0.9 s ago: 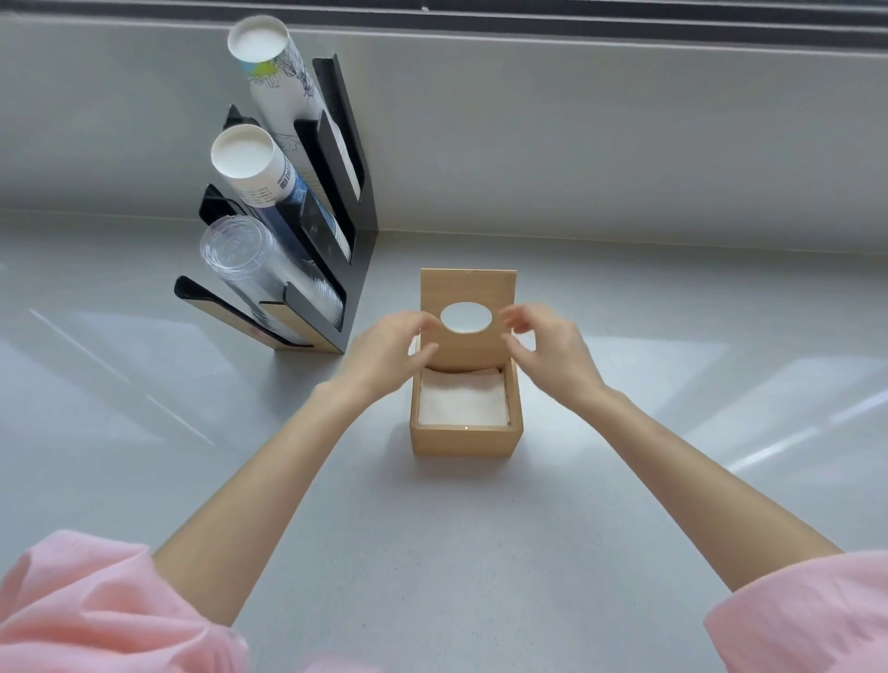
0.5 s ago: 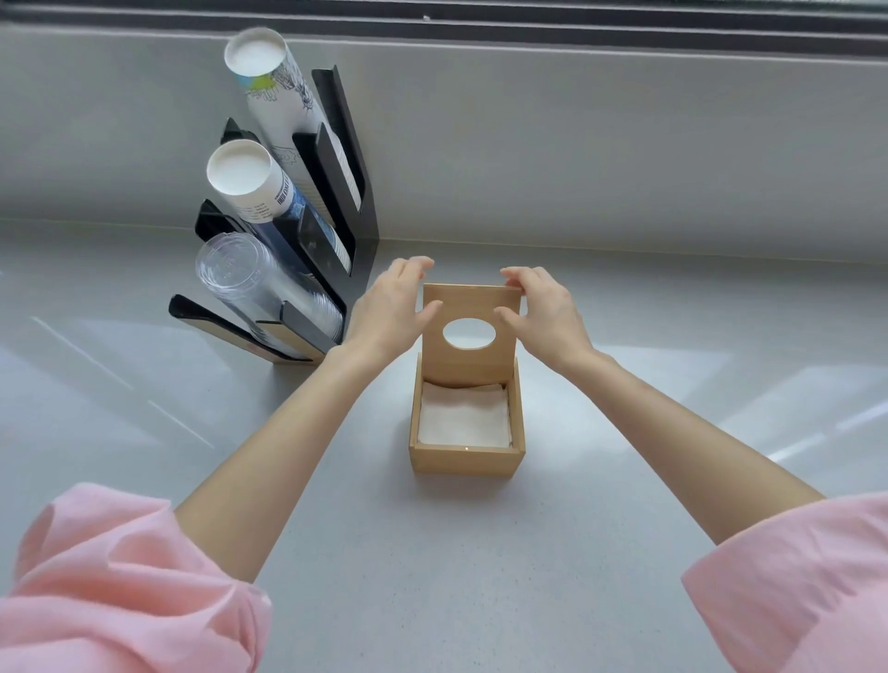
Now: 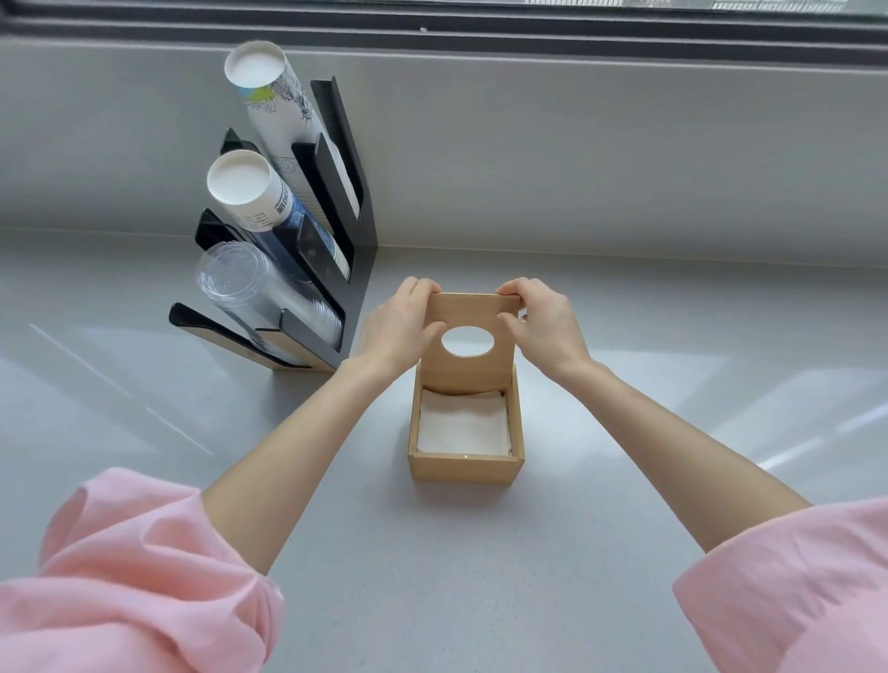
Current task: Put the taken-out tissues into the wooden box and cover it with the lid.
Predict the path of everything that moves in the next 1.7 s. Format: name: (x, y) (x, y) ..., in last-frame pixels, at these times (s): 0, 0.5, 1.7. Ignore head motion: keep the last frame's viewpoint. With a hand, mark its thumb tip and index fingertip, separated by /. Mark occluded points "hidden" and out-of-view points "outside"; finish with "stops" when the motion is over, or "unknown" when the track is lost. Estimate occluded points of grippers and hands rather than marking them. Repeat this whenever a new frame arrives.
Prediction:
wooden lid with oval hole: (468, 343) (467, 367) (466, 410)
left hand: (442, 317)/(435, 292) (434, 348)/(429, 338) (423, 462)/(435, 433)
right hand: (508, 314)/(498, 295) (507, 349)/(501, 340) (514, 461)/(495, 436)

